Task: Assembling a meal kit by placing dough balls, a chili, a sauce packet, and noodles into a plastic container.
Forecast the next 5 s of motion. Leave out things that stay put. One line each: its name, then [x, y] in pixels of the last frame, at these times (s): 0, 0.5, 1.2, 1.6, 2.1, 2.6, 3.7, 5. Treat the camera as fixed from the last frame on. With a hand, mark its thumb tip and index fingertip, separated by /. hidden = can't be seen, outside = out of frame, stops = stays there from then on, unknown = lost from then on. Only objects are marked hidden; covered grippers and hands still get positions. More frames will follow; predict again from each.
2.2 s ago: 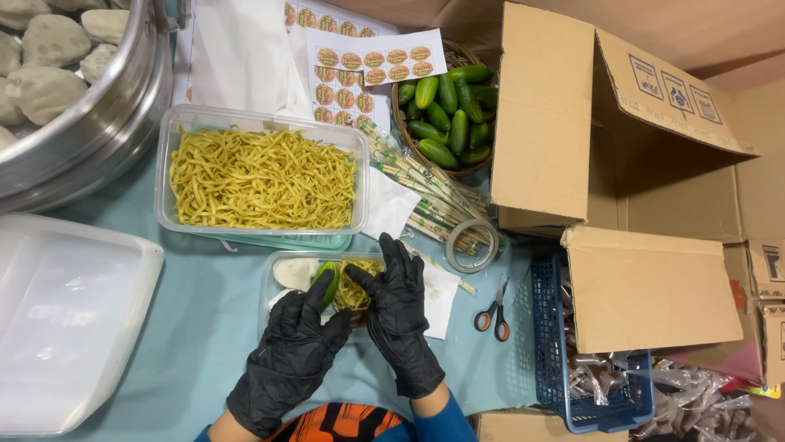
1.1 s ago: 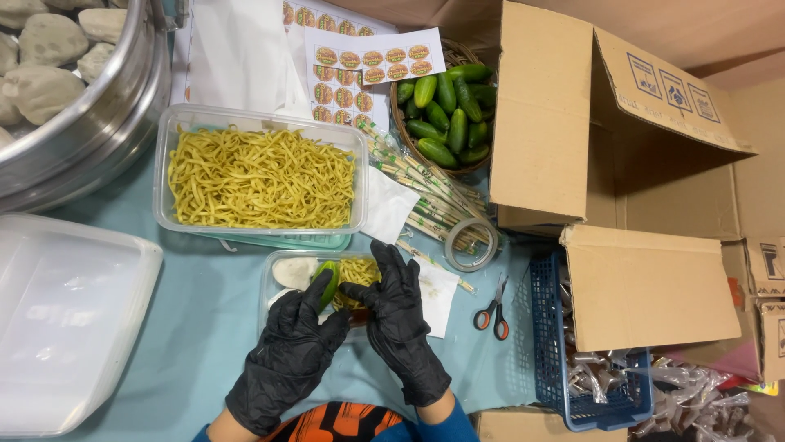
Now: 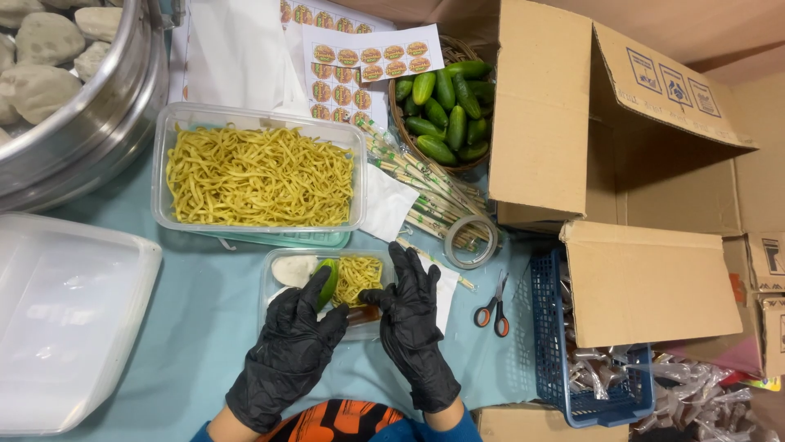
left hand: [340, 318]/[331, 283] [338, 320]/[327, 279] [340, 317]/[348, 288] [337, 321]/[350, 297] [342, 318]/[348, 288] [336, 314]/[358, 280] [327, 317]/[357, 283] [347, 293]/[349, 266]
right hand: [373, 292]/[374, 265] [356, 298]/[372, 259] [371, 292]/[380, 262] [393, 286]/[373, 283] [391, 289]/[367, 285] [376, 293]/[387, 258] [386, 296]/[371, 283] [394, 286]/[373, 261]

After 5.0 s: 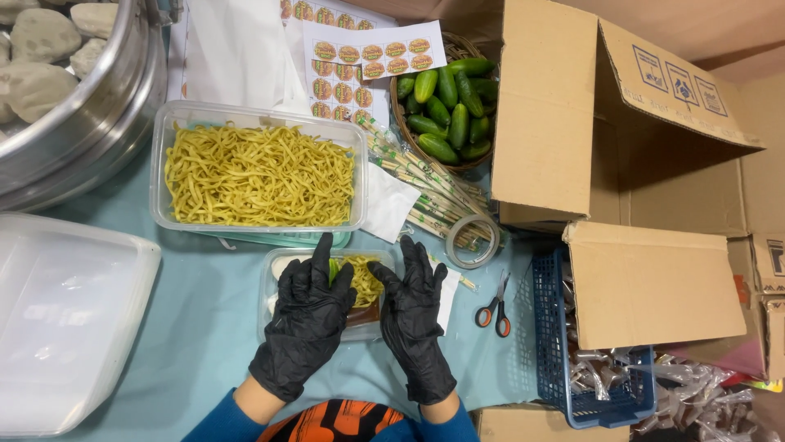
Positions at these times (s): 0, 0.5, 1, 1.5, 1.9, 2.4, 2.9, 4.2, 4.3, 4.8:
left hand: [347, 294]/[349, 267] [348, 290]/[356, 263] [333, 296]/[357, 266] [337, 306]/[356, 276] [337, 308]/[349, 280] [325, 317]/[352, 287] [341, 308]/[347, 276] stops
right hand: [394, 286]/[373, 261] [385, 280]/[377, 256] [391, 299]/[368, 287] [382, 292]/[368, 276] [377, 294]/[368, 280] [382, 291]/[369, 281] [399, 291]/[377, 278] [415, 287]/[392, 255] [415, 288]/[389, 257] [396, 281]/[382, 266]

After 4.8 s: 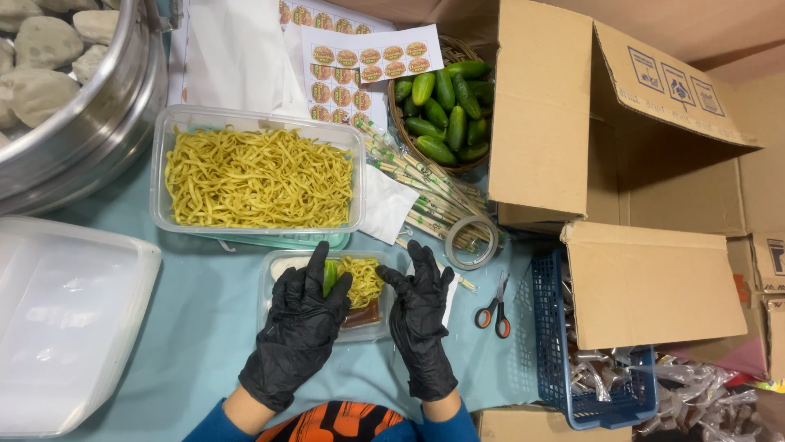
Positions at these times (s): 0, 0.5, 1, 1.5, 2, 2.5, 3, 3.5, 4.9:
small clear plastic meal container: [326, 296] [326, 296] [326, 296] [326, 296] [326, 298] [316, 293] [339, 296] stops
clear plastic lid: hidden hidden hidden hidden hidden [370, 295] [473, 281] [469, 285] [357, 310]
left hand: [341, 304]/[349, 276] [335, 308]/[349, 279] [338, 309]/[350, 279] [313, 291]/[315, 260] [273, 293]/[263, 293] [252, 284]/[244, 295] [288, 289]/[282, 291] [290, 287]/[280, 298] [295, 294]/[303, 264]
right hand: [395, 283]/[381, 267] [395, 289]/[374, 280] [410, 290]/[381, 283] [409, 282]/[403, 266] [399, 286]/[397, 282] [424, 275]/[423, 287] [516, 277]/[534, 273] [448, 320]/[457, 315] [431, 281]/[428, 259]

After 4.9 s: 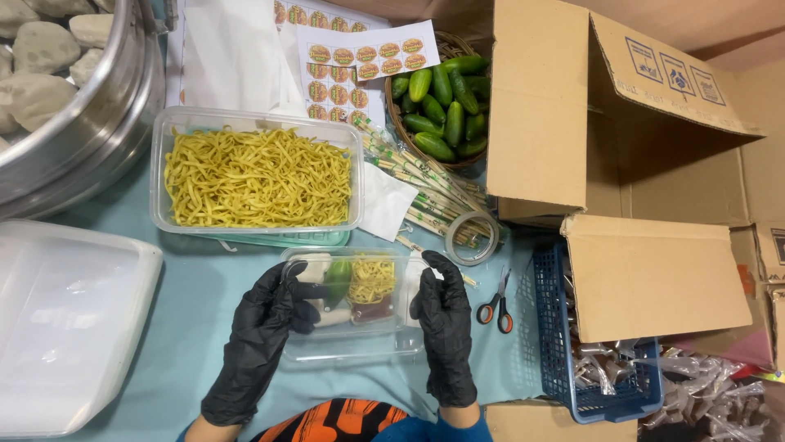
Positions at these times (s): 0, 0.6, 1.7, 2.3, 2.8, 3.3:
clear plastic lid: [355, 307] [343, 295] [340, 291] stops
left hand: [292, 292]/[299, 263] [278, 283]/[273, 248] [278, 287]/[279, 252] [280, 286]/[282, 250] [283, 285]/[287, 250] [293, 280]/[279, 250]
right hand: [428, 277]/[425, 256] [405, 272]/[412, 251] [406, 263]/[406, 252] [406, 265]/[401, 251] [408, 265]/[408, 249] [400, 264]/[402, 249]

